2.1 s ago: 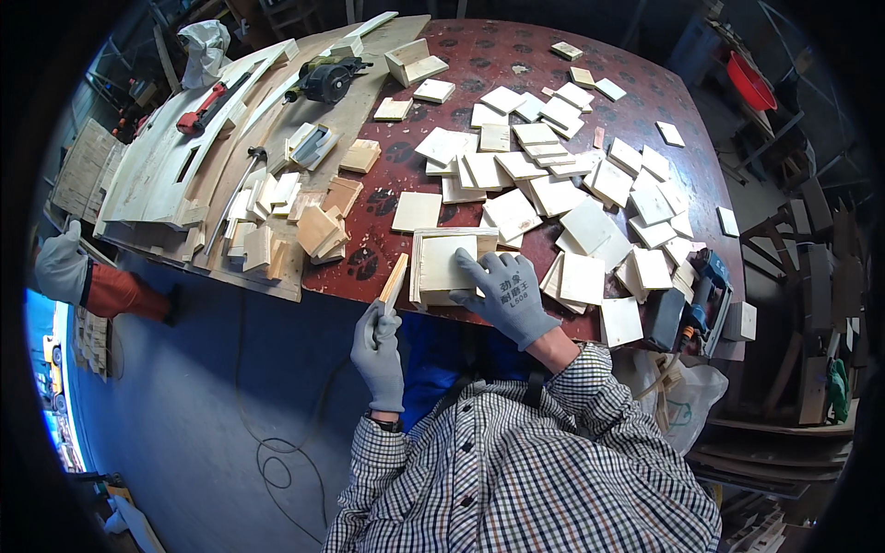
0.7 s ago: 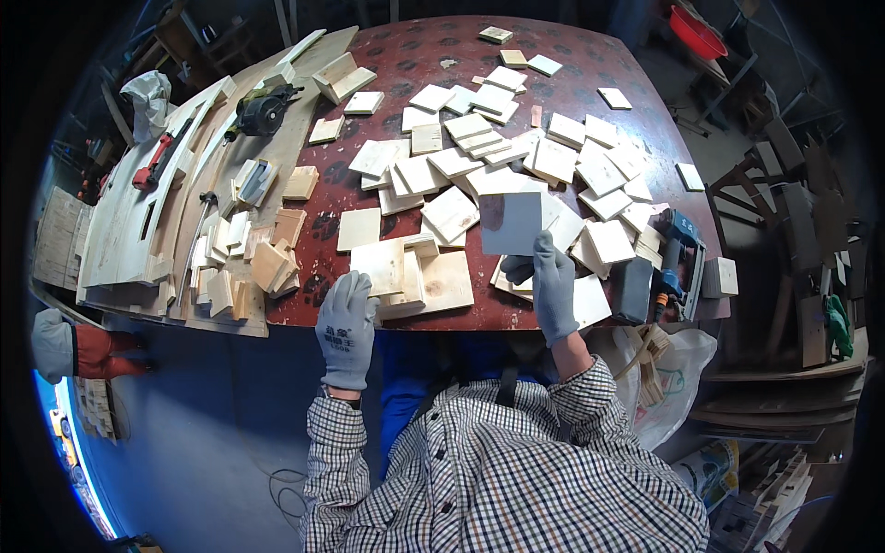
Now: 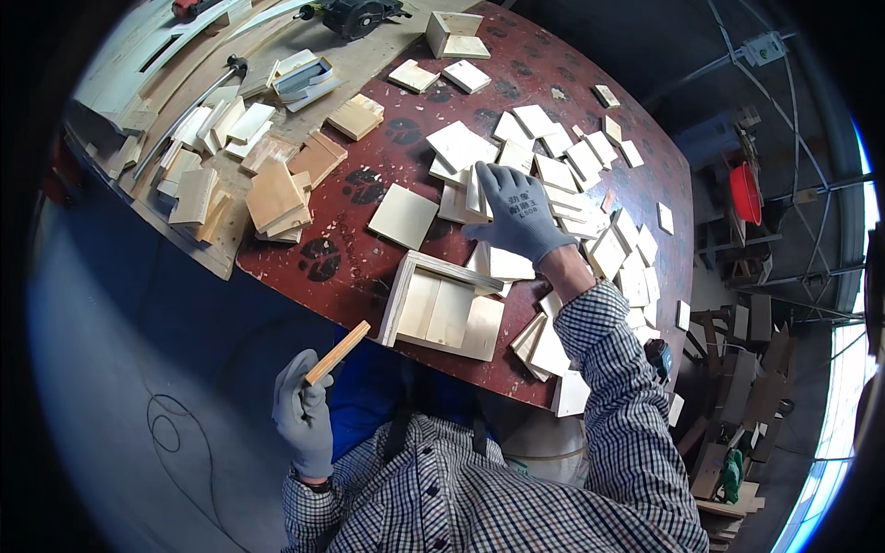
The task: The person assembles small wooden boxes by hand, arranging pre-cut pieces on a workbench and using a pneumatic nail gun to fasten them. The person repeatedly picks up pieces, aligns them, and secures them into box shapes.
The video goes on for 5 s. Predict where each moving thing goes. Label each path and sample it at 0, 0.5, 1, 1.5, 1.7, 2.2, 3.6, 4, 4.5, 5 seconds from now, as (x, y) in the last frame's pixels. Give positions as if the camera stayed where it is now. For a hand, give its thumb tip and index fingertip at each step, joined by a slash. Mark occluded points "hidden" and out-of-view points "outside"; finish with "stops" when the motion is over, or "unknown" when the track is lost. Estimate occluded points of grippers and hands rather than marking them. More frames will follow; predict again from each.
square wood piece with orange edge: (336, 353) (334, 349) (328, 365) (303, 360) (313, 359) (326, 349) (350, 354) (327, 354) (377, 296) (374, 293)
pale square wood piece: (478, 189) (484, 182) (445, 224) stops
pale square wood piece: (455, 144) (455, 144) (455, 144) (444, 136) (447, 134) (436, 144) (424, 166) stops
pale square wood piece: hidden hidden hidden hidden hidden hidden (603, 282) (534, 324) (443, 304) (424, 292)
left hand: (303, 378)/(300, 355) (309, 378)/(306, 354) (302, 396)/(297, 366) (288, 396)/(284, 372) (295, 393)/(290, 372) (309, 384)/(299, 367) (326, 386)/(316, 366) (307, 388)/(301, 359) (349, 330)/(345, 312) (359, 329)/(353, 312)
right hand: (475, 227)/(485, 175) (477, 221)/(483, 150) (525, 178)/(544, 159) (429, 181)/(453, 139) (435, 173)/(455, 137) (474, 163)/(460, 140) (625, 294)/(631, 265) (561, 350)/(562, 305) (459, 323)/(469, 289) (412, 323)/(469, 281)

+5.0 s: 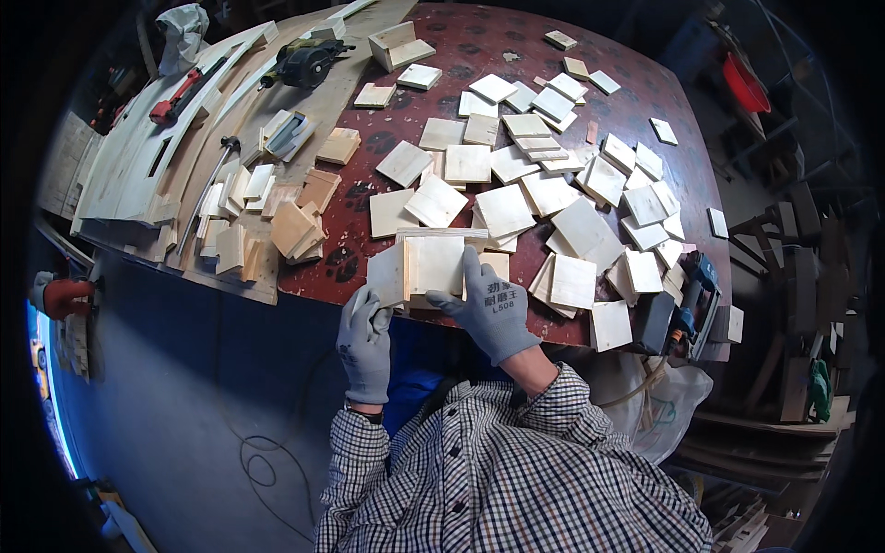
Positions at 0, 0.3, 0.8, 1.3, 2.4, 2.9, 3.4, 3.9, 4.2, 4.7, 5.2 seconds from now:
square wood piece with orange edge: (387, 275) (360, 275) (358, 246) stops
pale square wood piece: (436, 265) (431, 266) (430, 265) (434, 266) (431, 261) (431, 262) (427, 265) (422, 265) (418, 263) (409, 260) (411, 258)
stack of square wood pieces: hidden hidden hidden hidden hidden hidden (448, 278) (443, 272) (440, 270) stops
left hand: (386, 310)/(376, 296) (357, 307)/(347, 297) (356, 273)/(352, 258) (427, 298)/(429, 239) (411, 294)/(403, 233) (416, 301)/(428, 236) (404, 294)/(415, 237) (422, 297)/(415, 235) (417, 296)/(411, 233) (396, 296)/(409, 235) (397, 294)/(409, 234)
right hand: (432, 295)/(474, 246) (428, 303)/(472, 249) (448, 310)/(469, 262) (443, 302)/(464, 257) (445, 299)/(465, 251) (451, 311)/(468, 264) (439, 307)/(463, 265) (440, 304)/(461, 267) (441, 302)/(456, 276) (432, 306)/(453, 288) (439, 304)/(458, 291)

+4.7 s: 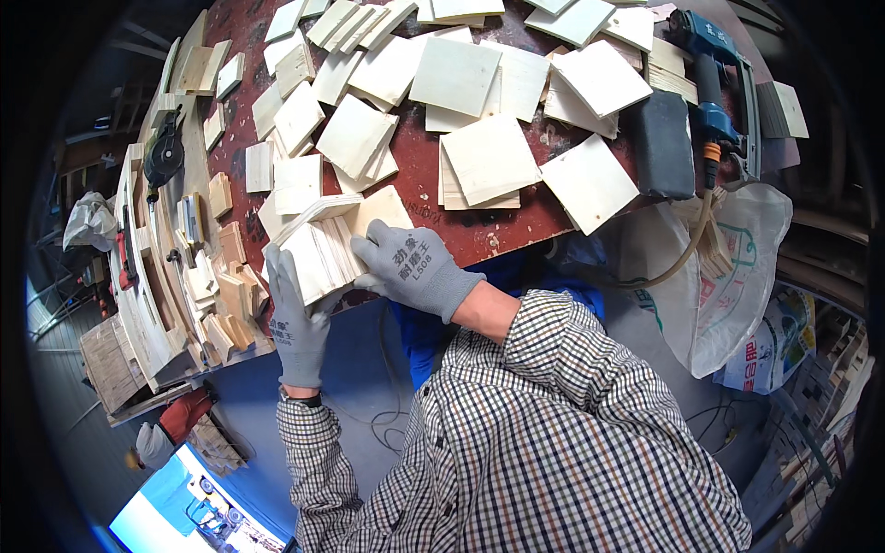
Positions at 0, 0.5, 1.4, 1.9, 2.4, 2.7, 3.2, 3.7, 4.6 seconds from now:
pale square wood piece: (307, 263) (305, 262) (303, 260) (317, 248) (328, 232) (323, 238) (453, 243) (460, 171) (468, 185)
stack of square wood pieces: (336, 253) (335, 250) (331, 248) (346, 227) (348, 246) (350, 257) (464, 268) (464, 198) (454, 200)
wooden corner jig: (339, 216) (339, 216) (339, 216) (339, 216) (339, 216) (315, 215) (336, 241) (342, 233) (347, 237)
left hand: (331, 292)/(283, 249) (331, 290)/(282, 249) (327, 293)/(282, 252) (334, 288)/(287, 244) (349, 274)/(291, 234) (343, 281)/(256, 273) (354, 275)/(272, 273) (349, 271)/(281, 266) (363, 275)/(298, 265)
right hand: (364, 281)/(371, 249) (361, 281)/(372, 253) (352, 262)/(358, 246) (318, 276)/(359, 253) (322, 260)/(359, 215) (326, 258)/(359, 231) (482, 258)/(481, 268) (483, 188)/(485, 195) (497, 195)/(512, 164)

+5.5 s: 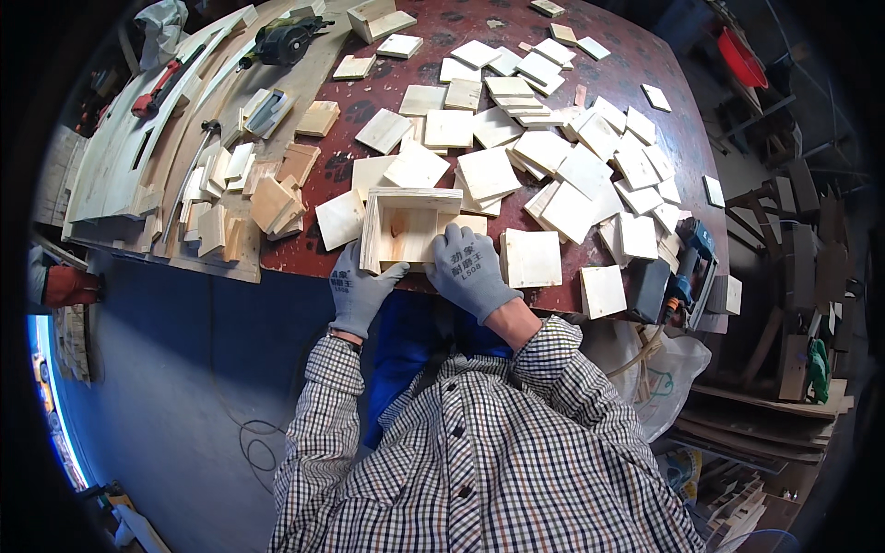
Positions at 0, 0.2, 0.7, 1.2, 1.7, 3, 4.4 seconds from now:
wooden corner jig: (413, 232) (414, 232) (411, 223) (416, 229) (418, 229) (422, 229) (448, 221)
blue pneumatic nail gun: (693, 264) (693, 264) (693, 264) (694, 253) (695, 254) (587, 329) (654, 372)
left hand: (405, 268)/(376, 237) (409, 264)/(377, 229) (402, 262)/(373, 231) (406, 262)/(377, 232) (412, 263)/(376, 221) (413, 260)/(382, 226) (426, 314)/(388, 280)
right hand: (432, 263)/(446, 251) (436, 259)/(448, 252) (429, 266)/(438, 256) (687, 236)/(701, 236) (680, 254)/(692, 260) (556, 371)/(557, 351) (625, 384)/(633, 373)

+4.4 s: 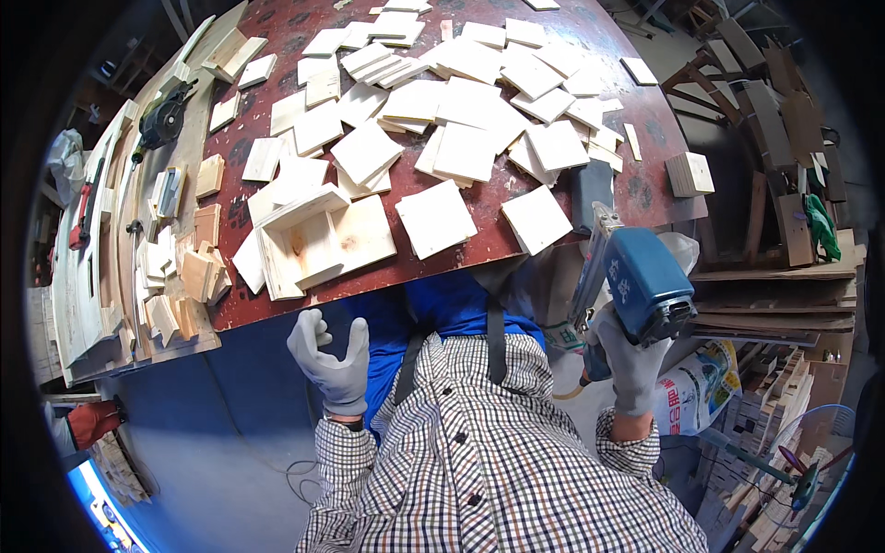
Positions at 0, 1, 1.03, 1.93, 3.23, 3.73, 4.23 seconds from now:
pale square wood piece: (437, 218) (400, 232) (399, 235) (323, 273) (306, 240) (300, 237) (304, 247)
wooden corner jig: (317, 242) (317, 242) (317, 242) (317, 242) (317, 242) (317, 242) (285, 251)
blue pneumatic nail gun: (633, 290) (611, 293) (611, 292) (603, 291) (613, 286) (615, 287) (602, 281)
left hand: (359, 318)/(303, 304) (401, 286)/(391, 212) (396, 291)/(389, 214) (329, 341)/(305, 241) (338, 250)/(306, 241) (337, 242)/(301, 237) (324, 274)/(288, 254)
right hand: (596, 321)/(602, 303) (577, 325)/(580, 309) (576, 325)/(580, 309) (568, 326)/(579, 304) (585, 322)/(589, 315) (583, 326)/(592, 314) (576, 322)/(580, 314)

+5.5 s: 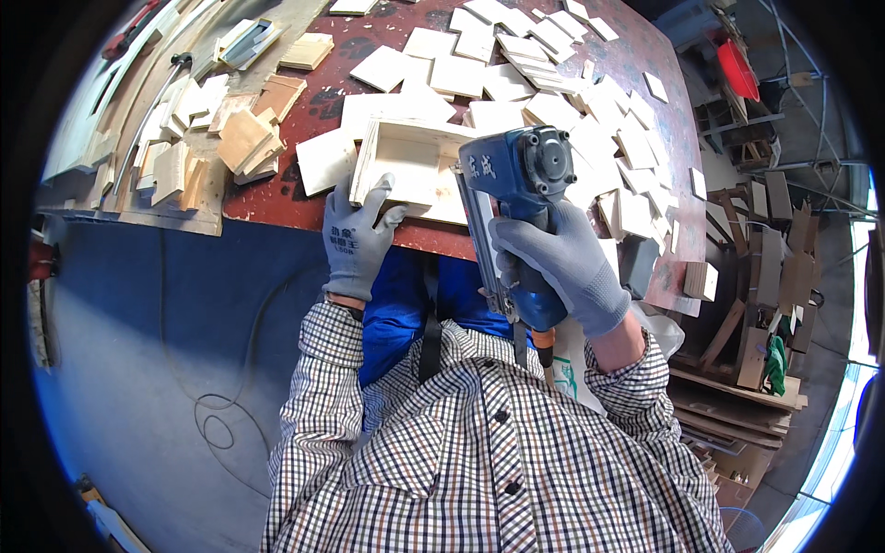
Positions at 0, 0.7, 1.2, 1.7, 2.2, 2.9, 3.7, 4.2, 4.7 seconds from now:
wooden corner jig: (415, 165) (412, 159) (408, 161) (409, 160) (408, 163) (412, 166) (386, 152) (387, 153) (394, 152)
blue pneumatic nail gun: (514, 200) (491, 169) (483, 165) (487, 161) (489, 159) (493, 161) (447, 179) (439, 183) (440, 184)
left hand: (398, 208)/(385, 178) (416, 213)/(394, 179) (430, 213)/(392, 180) (417, 204)/(344, 174) (395, 210)/(360, 174) (399, 211)/(366, 172) (398, 207)/(366, 163) (399, 208)/(366, 166) (413, 206)/(367, 167)
right hand: (499, 226)/(498, 235) (479, 184)/(480, 198) (468, 186)/(470, 196) (470, 174)/(475, 191) (471, 179)/(475, 193) (477, 183)/(484, 198) (442, 208)/(448, 218) (438, 215)/(449, 229) (440, 222)/(447, 231)

